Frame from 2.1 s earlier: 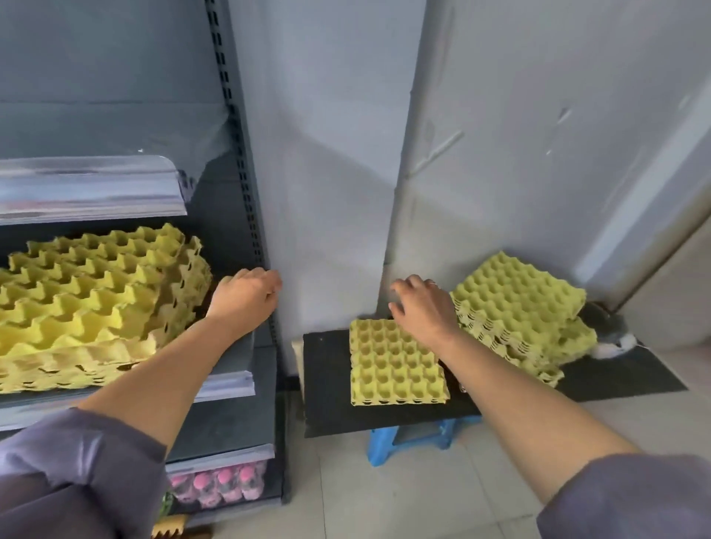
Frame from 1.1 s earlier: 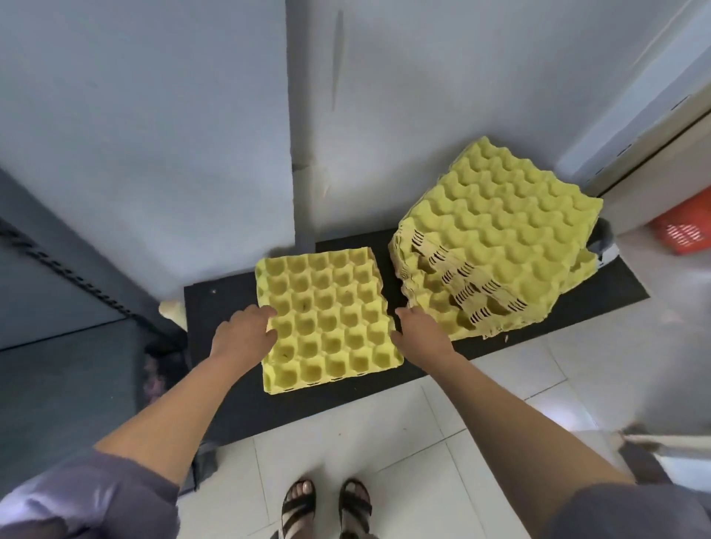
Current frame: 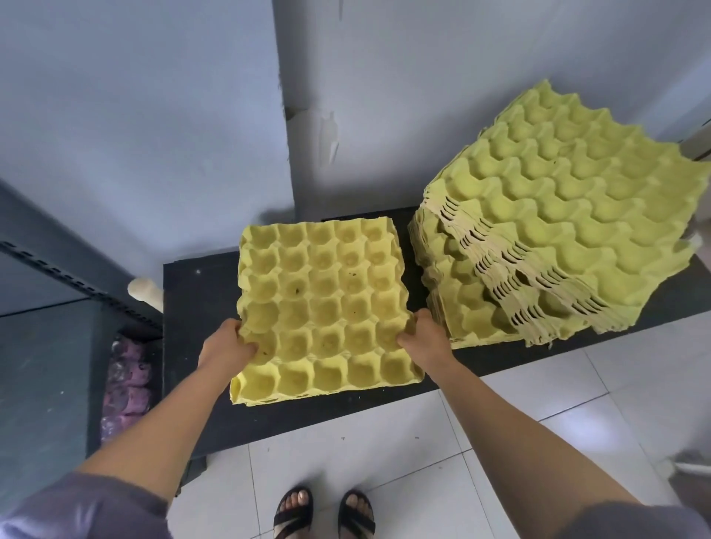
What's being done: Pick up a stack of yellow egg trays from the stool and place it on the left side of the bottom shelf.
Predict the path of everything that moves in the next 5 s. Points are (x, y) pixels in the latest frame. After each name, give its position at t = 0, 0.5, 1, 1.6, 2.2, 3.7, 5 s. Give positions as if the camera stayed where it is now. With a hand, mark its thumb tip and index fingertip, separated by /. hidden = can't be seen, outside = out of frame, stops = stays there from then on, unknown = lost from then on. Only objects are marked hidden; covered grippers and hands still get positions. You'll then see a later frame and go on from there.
stack of yellow egg trays: (323, 308) (315, 290) (258, 162) hidden hidden hidden hidden
left hand: (256, 344)/(241, 325) (234, 335)/(210, 302) (67, 275)/(46, 207) unknown
right hand: (402, 335)/(413, 322) (407, 326)/(419, 313) (492, 254)/(491, 224) unknown

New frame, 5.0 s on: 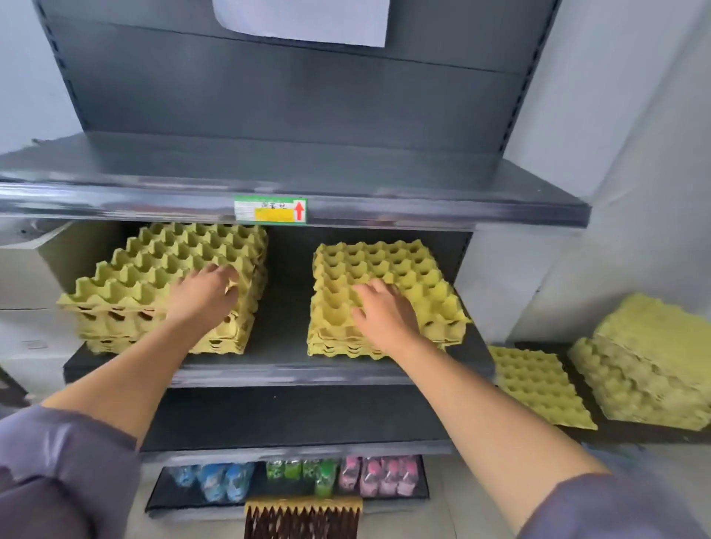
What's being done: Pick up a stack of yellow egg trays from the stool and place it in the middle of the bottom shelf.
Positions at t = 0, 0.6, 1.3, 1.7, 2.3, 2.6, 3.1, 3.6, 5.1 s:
stack of yellow egg trays: (535, 385) (535, 385) (535, 385) (535, 385) (535, 385) (530, 389) (538, 370) (562, 324) (421, 279)
left hand: (232, 284)/(235, 275) (539, 323)/(539, 316) (595, 326)/(595, 325) (576, 342)/(576, 340) (519, 382)/(512, 372) (508, 399)/(494, 393) (510, 376)/(498, 364) (539, 321)/(520, 313) (412, 288)/(388, 261)
right hand: (356, 301)/(355, 285) (634, 368)/(626, 352) (693, 358)/(684, 347) (664, 361)/(655, 351) (586, 395)/(584, 389) (571, 409)/(573, 397) (589, 391)/(587, 374) (633, 343)/(629, 328) (522, 277)/(520, 256)

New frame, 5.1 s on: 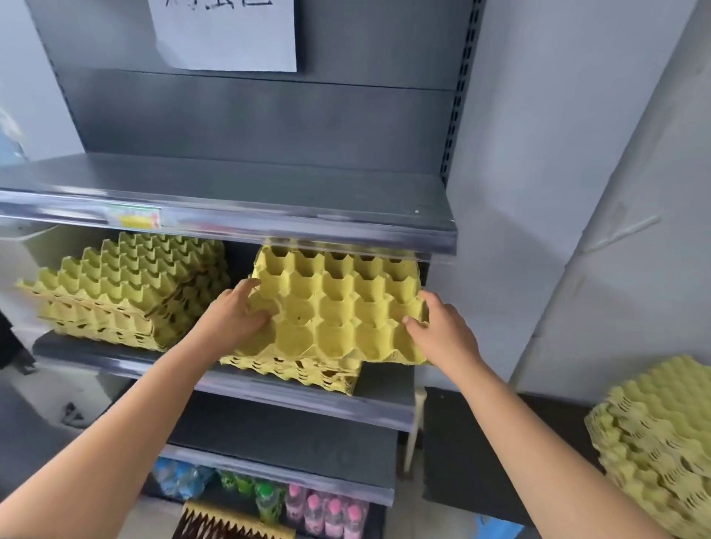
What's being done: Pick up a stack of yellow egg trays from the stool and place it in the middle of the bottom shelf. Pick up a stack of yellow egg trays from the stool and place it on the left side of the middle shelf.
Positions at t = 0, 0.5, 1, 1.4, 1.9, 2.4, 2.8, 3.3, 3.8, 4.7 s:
stack of yellow egg trays: (337, 303) (307, 300) (305, 312) (305, 318) (307, 312) (307, 312) (307, 312) hidden hidden hidden
stack of yellow egg trays: (672, 406) (672, 406) (672, 406) (672, 406) (672, 406) (672, 406) (672, 406) (672, 406) (672, 406) (690, 430)
left hand: (269, 307)/(259, 277) (233, 287)/(240, 268) (234, 305)/(243, 290) (231, 315)/(239, 296) (250, 304)/(257, 292) (348, 308)/(352, 305) (577, 368)/(568, 365) outside/(710, 369) outside/(707, 358) (677, 432)/(642, 401)
right hand: (405, 311)/(419, 288) (345, 291)/(364, 272) (332, 312)/(347, 299) (323, 328)/(338, 308) (335, 319)/(342, 302) (422, 330)/(422, 319) (657, 407)/(650, 397) outside outside outside

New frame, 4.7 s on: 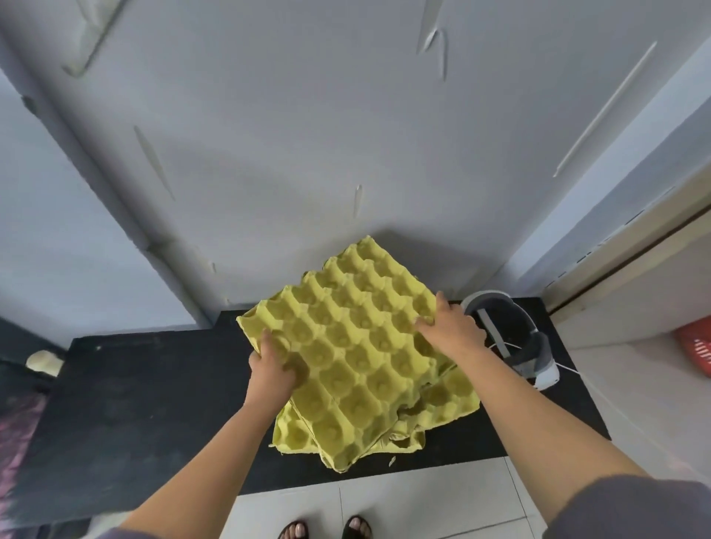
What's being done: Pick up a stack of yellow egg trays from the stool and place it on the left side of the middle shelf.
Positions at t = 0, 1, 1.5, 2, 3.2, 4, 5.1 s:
stack of yellow egg trays: (347, 339) (368, 318) (371, 315) (371, 301) (380, 256) outside hidden
left hand: (290, 368)/(268, 327) (286, 337)/(285, 333) (294, 324)/(281, 323) (276, 324)/(277, 312) (255, 307)/(266, 281) outside unknown
right hand: (415, 318)/(438, 293) (472, 332)/(469, 327) (469, 314)/(469, 311) (480, 297)/(479, 296) (543, 227)/(530, 215) (240, 282)/(256, 208) unknown

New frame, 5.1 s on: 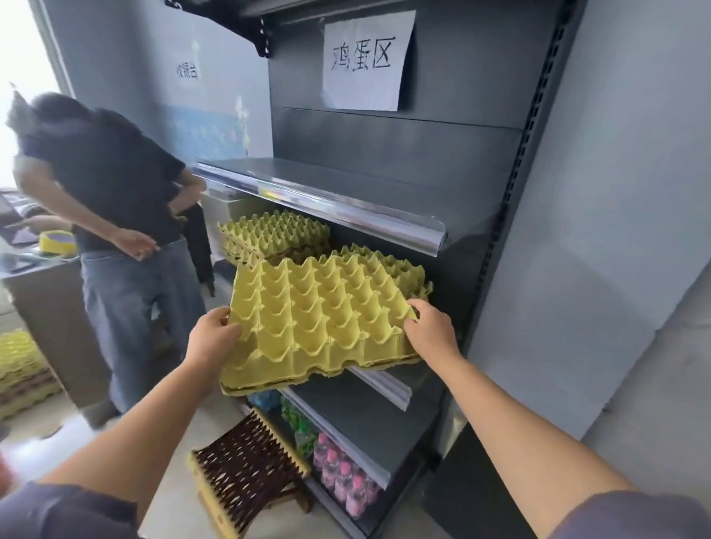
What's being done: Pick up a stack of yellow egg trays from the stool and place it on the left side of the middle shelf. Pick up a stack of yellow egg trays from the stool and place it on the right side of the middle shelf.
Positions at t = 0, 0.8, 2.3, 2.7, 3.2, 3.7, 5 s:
stack of yellow egg trays: (317, 319) (174, 220) (254, 155) (246, 153) (245, 151) (242, 152) hidden
left hand: (234, 330)/(243, 313) (105, 248)/(116, 229) (231, 138)/(237, 144) (230, 137)/(235, 143) (231, 155)/(239, 156) (235, 145)/(240, 141) (604, 378)/(628, 379)
right hand: (410, 318)/(406, 298) (239, 205)/(240, 187) (283, 156)/(299, 156) (275, 158)/(284, 163) (273, 156)/(282, 165) (266, 151)/(281, 145) (705, 467)/outside

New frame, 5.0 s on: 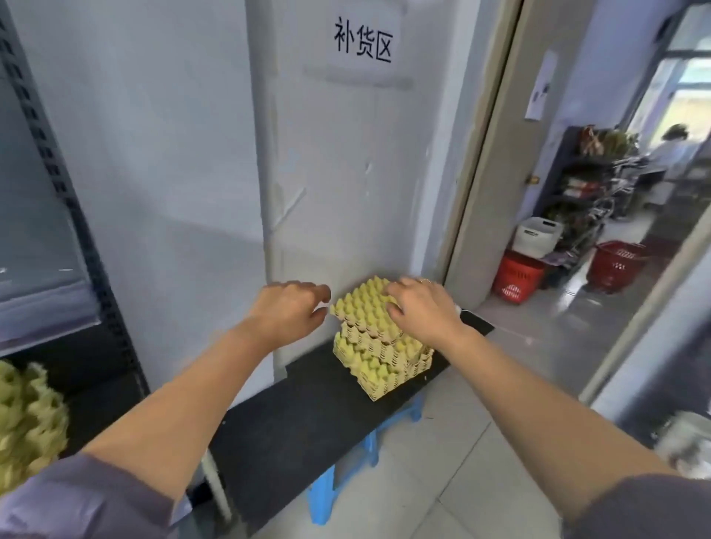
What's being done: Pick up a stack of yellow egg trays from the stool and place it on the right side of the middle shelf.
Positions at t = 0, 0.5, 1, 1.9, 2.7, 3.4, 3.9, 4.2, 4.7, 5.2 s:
stack of yellow egg trays: (372, 309) (372, 309) (372, 309) (378, 312) (382, 289) (390, 285) (389, 306) (389, 311) (388, 300) (376, 272)
left hand: (327, 297)/(329, 287) (394, 286)/(393, 282) (388, 289)/(385, 287) (369, 327)/(364, 331) (368, 298)/(362, 301) (370, 298)/(365, 294) (371, 317)/(361, 318) (368, 317)/(360, 320) (369, 307)/(360, 308) (364, 279)/(348, 276)
right hand: (388, 298)/(383, 289) (441, 283)/(436, 277) (427, 279)/(423, 276) (416, 297)/(419, 299) (424, 269)/(421, 268) (436, 270)/(433, 268) (427, 289)/(425, 285) (429, 295)/(422, 293) (432, 288)/(424, 283) (428, 262)/(424, 262)

